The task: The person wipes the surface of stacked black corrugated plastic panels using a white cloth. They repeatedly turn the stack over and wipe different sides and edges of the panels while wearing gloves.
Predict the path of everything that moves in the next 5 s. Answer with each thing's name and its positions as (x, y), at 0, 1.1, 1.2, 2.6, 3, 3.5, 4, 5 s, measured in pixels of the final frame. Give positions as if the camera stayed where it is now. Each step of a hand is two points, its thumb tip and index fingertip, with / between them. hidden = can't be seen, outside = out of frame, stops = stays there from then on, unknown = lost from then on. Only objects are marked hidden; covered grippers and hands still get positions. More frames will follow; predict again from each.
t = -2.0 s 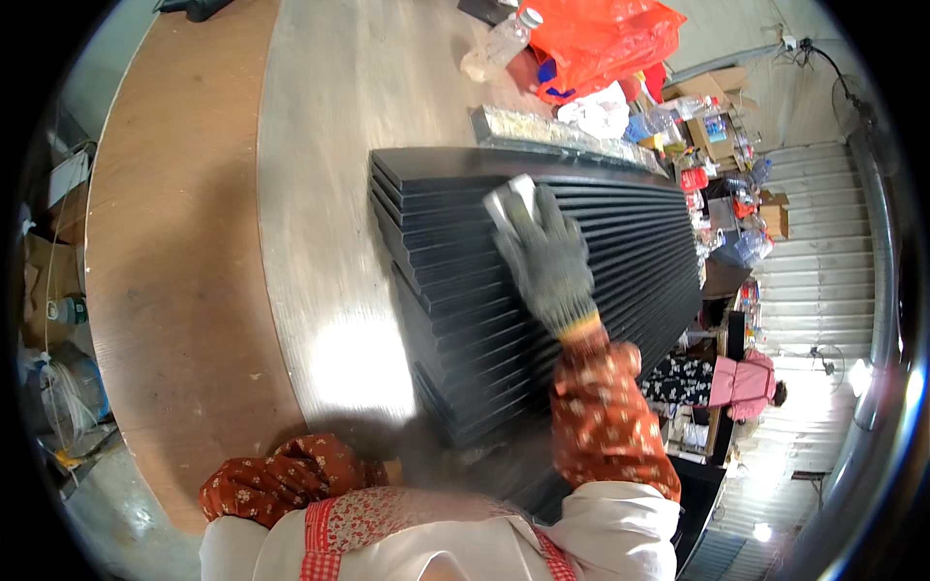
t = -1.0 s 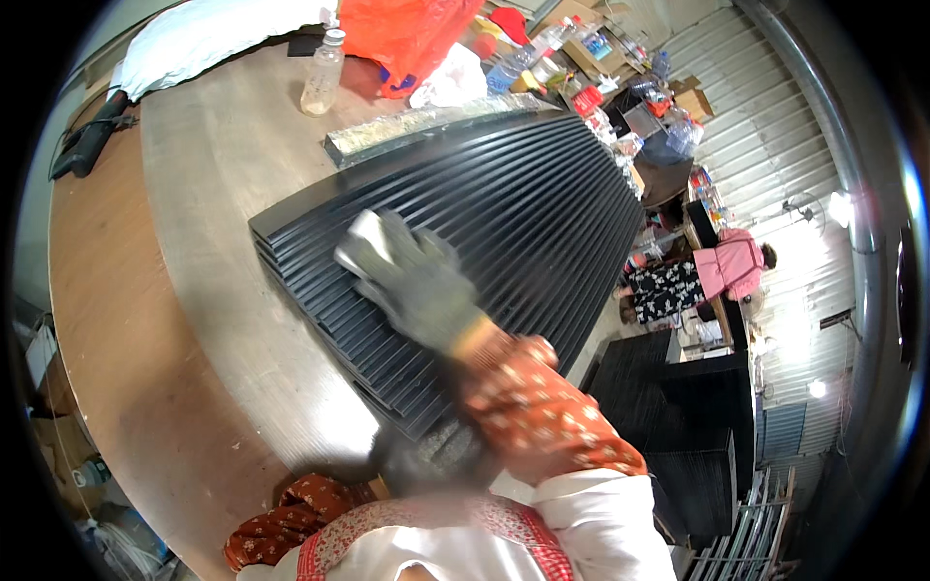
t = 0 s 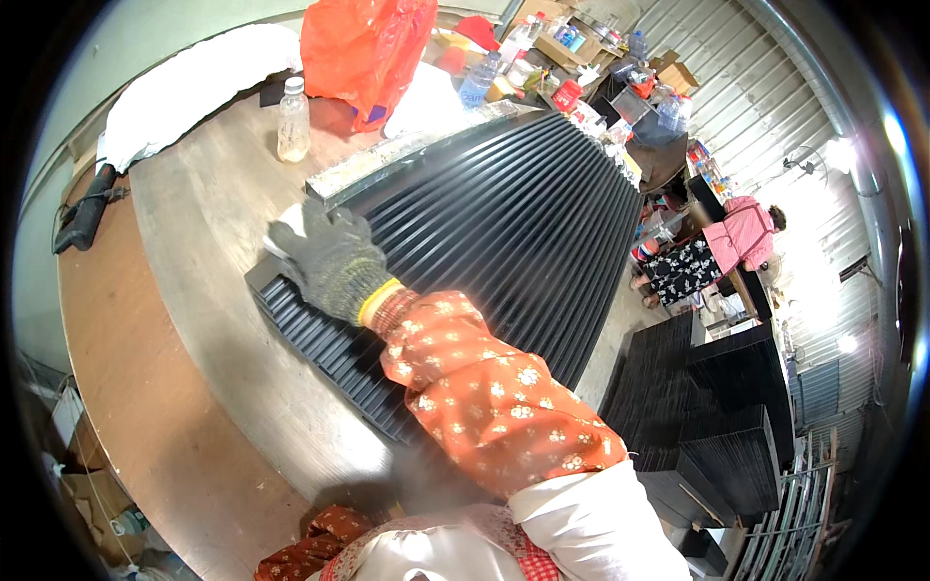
small folded white cloth: (288, 229) (567, 301) (575, 287) (578, 305) (595, 263) (572, 319) (583, 344) (563, 329)
stack of black panels: (487, 261) (475, 312) (475, 311) (492, 280) (488, 276) (479, 291) (479, 312) (477, 327)
left hand: (481, 480)/(484, 453) (472, 487)/(477, 466) (470, 488)/(475, 468) (466, 488)/(451, 471) (468, 488)/(456, 470) (451, 493)/(456, 473) (494, 490)/(483, 460) (478, 478)/(479, 447)
right hand: (287, 264)/(279, 228) (571, 324)/(564, 294) (581, 304)/(576, 275) (585, 337)/(574, 307) (601, 285)/(596, 259) (577, 351)/(571, 320) (583, 373)/(576, 344) (562, 357)/(559, 322)

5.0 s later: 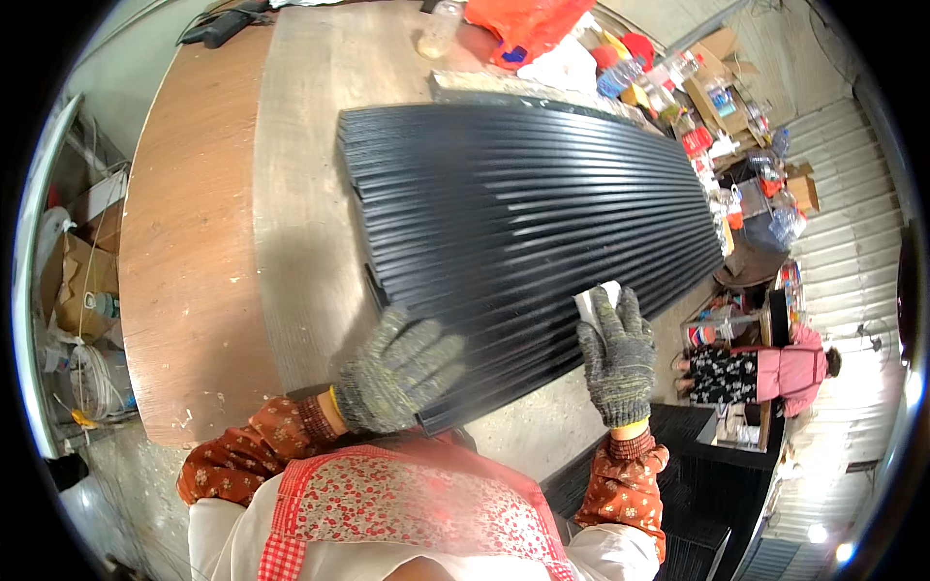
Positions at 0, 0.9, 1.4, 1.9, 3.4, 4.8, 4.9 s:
small folded white cloth: (597, 302) (539, 312) (418, 119) (510, 368) (373, 100) (430, 323) (399, 212)
stack of black panels: (516, 247) (487, 208) (539, 196) (527, 215) (520, 166) (465, 210) (475, 190)
left hand: (430, 402)/(450, 368) (447, 402)/(468, 385) (452, 394)/(471, 376) (443, 397)/(461, 375) (421, 370)/(405, 324) (434, 373)/(401, 313) (436, 375)/(405, 313)
right hand: (582, 329)/(596, 292) (523, 345)/(521, 308) (408, 164)/(411, 121) (484, 403)/(493, 365) (374, 137)/(367, 106) (451, 357)/(413, 322) (426, 254)/(389, 216)

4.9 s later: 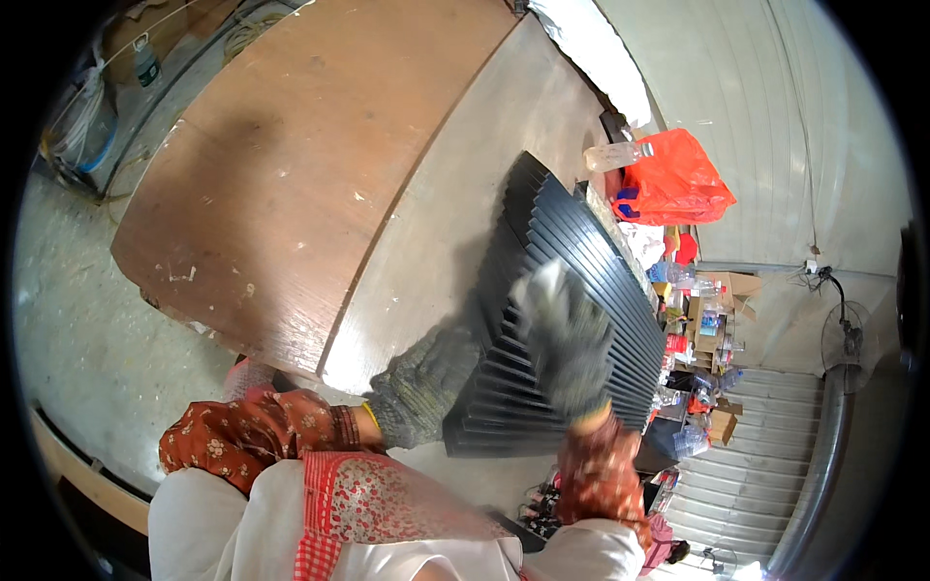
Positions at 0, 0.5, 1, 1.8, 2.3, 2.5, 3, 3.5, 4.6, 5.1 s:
small folded white cloth: (539, 285) (491, 338) (536, 272) (458, 405) (505, 358) (543, 219) (472, 379) (523, 327) (428, 442) (518, 384)
stack of black panels: (589, 312) (572, 333) (591, 350) (564, 360) (576, 333) (581, 324) (576, 336) (571, 360) (564, 356) (569, 346)
left hand: (448, 408)/(470, 349) (449, 405)/(469, 347) (434, 398)/(465, 338) (439, 381)/(458, 322) (440, 390)/(463, 332) (439, 397)/(463, 339) (440, 393)/(467, 339) (427, 383)/(451, 326) (440, 366)/(454, 313) (433, 393)/(465, 333)
right hand: (527, 325)/(534, 283) (470, 383)/(481, 335) (516, 309)/(524, 274) (438, 440)/(451, 410) (487, 394)/(502, 358) (533, 249)/(530, 215) (466, 412)/(459, 381) (497, 360)/(516, 328) (416, 472)/(430, 443) (491, 410)/(529, 379)

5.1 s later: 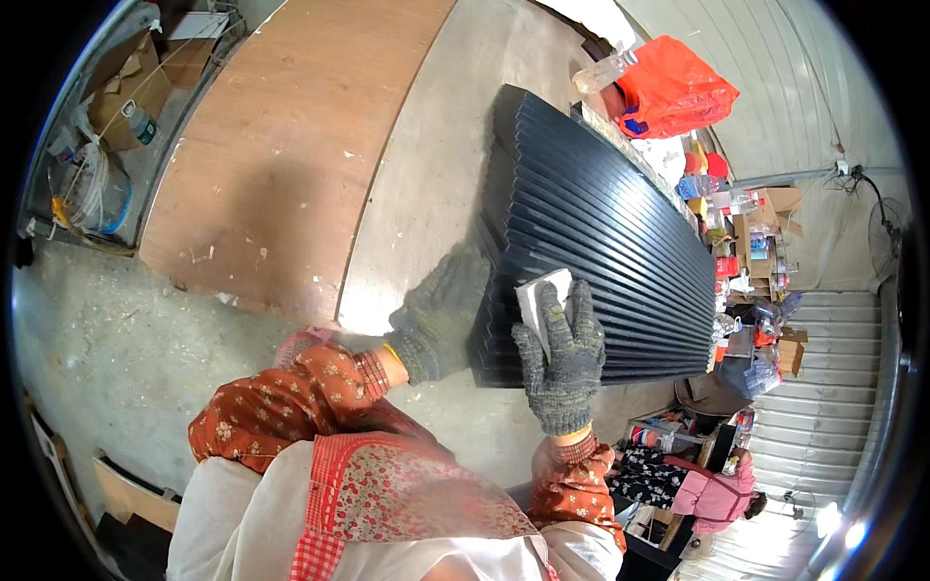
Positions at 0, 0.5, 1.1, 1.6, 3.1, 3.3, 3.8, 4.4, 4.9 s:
small folded white cloth: (542, 298) (511, 196) (561, 161) (505, 182) (588, 367) (584, 352) (594, 327) (604, 330) (684, 228)
stack of black panels: (593, 254) (612, 268) (591, 276) (577, 270) (558, 266) (559, 269) (585, 257) (593, 263) (578, 257)
left hand: (464, 331)/(481, 259) (477, 346)/(483, 277) (481, 332)/(490, 287) (458, 312)/(476, 270) (495, 93)/(512, 93) (487, 89)/(501, 88) (484, 137)/(508, 102) (408, 297)/(410, 270) (421, 323)/(420, 295)
right hand: (520, 333)/(550, 289) (506, 235)/(504, 191) (557, 206)/(543, 165) (533, 211)/(507, 178) (570, 374)/(601, 363) (550, 362)/(598, 352) (556, 336)/(615, 326) (593, 362)/(609, 336) (680, 238)/(689, 222)

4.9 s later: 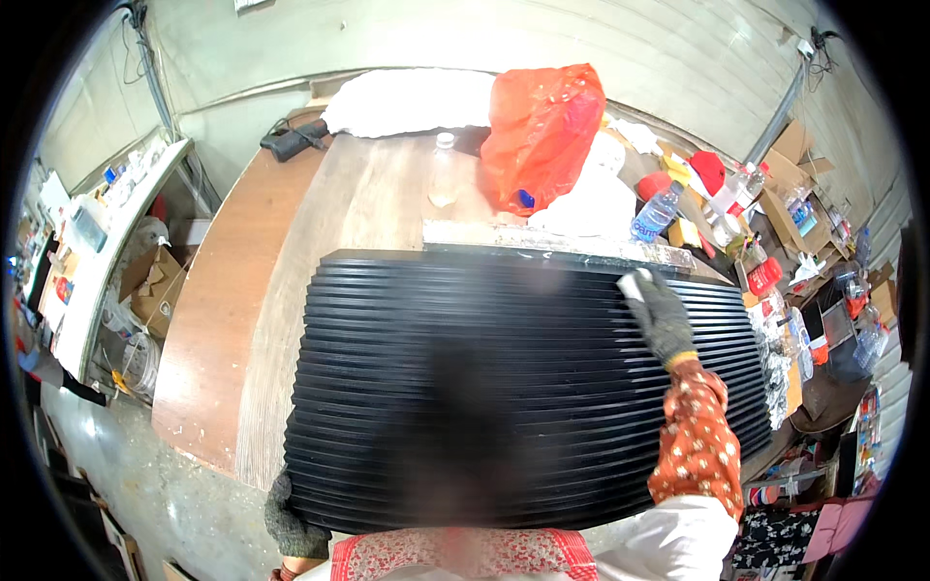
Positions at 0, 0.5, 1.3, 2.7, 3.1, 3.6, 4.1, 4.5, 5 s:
small folded white cloth: (634, 285) (370, 268) (615, 291) (376, 263) (295, 260) (584, 279) (381, 272) (497, 287) (460, 297)
stack of black panels: (509, 385) (552, 389) (563, 382) (528, 390) (521, 384) stops
left hand: (281, 483)/(293, 462) (273, 478)/(285, 460) (376, 379)/(351, 355) (399, 282)/(397, 253) (313, 255)/(290, 257) (588, 290)/(573, 277) (402, 276)/(373, 266) (506, 300)/(493, 275) (479, 304)/(453, 298)
right hand: (631, 302)/(640, 273) (376, 300)/(365, 271) (606, 314)/(618, 279) (633, 292)/(640, 267) stops

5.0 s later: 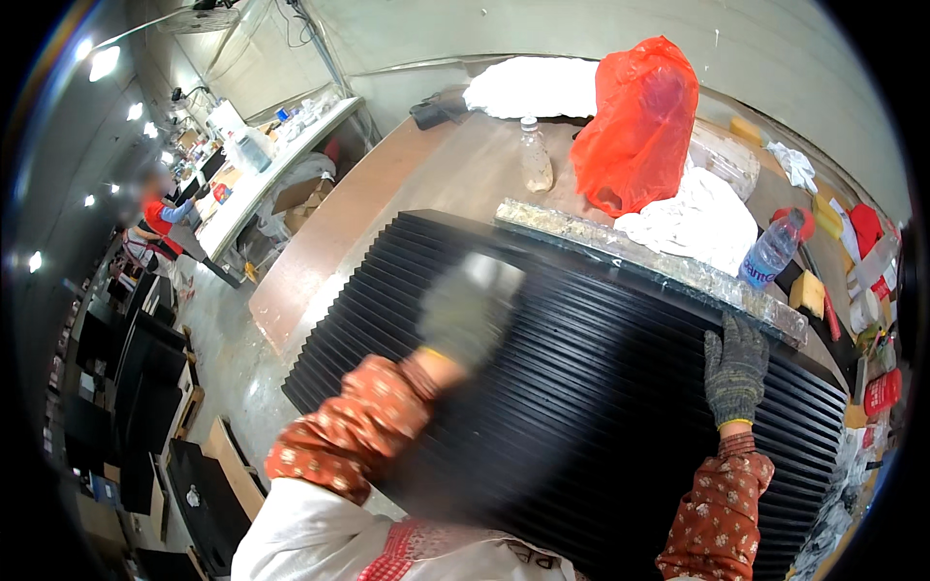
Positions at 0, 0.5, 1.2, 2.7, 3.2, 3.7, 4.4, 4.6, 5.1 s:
small folded white cloth: (493, 276) (367, 248) (635, 385) (372, 213) (405, 218) (380, 226) (482, 265) (487, 268) (395, 261)
left hand: (508, 289)/(488, 275) (387, 251)/(371, 240) (627, 406)/(638, 383) (392, 218)/(376, 211) (422, 227)/(408, 214) (407, 233)/(390, 220) (489, 278)/(477, 263) (481, 291)/(479, 262) (417, 274)/(401, 254)
right hand: (709, 338)/(728, 315) (713, 340)/(729, 318) (739, 334)/(744, 321) (738, 338)/(743, 328) (745, 347)/(750, 333) (741, 345)/(748, 333) (736, 344)/(745, 331) (741, 347)/(749, 333) (734, 345)/(744, 330)

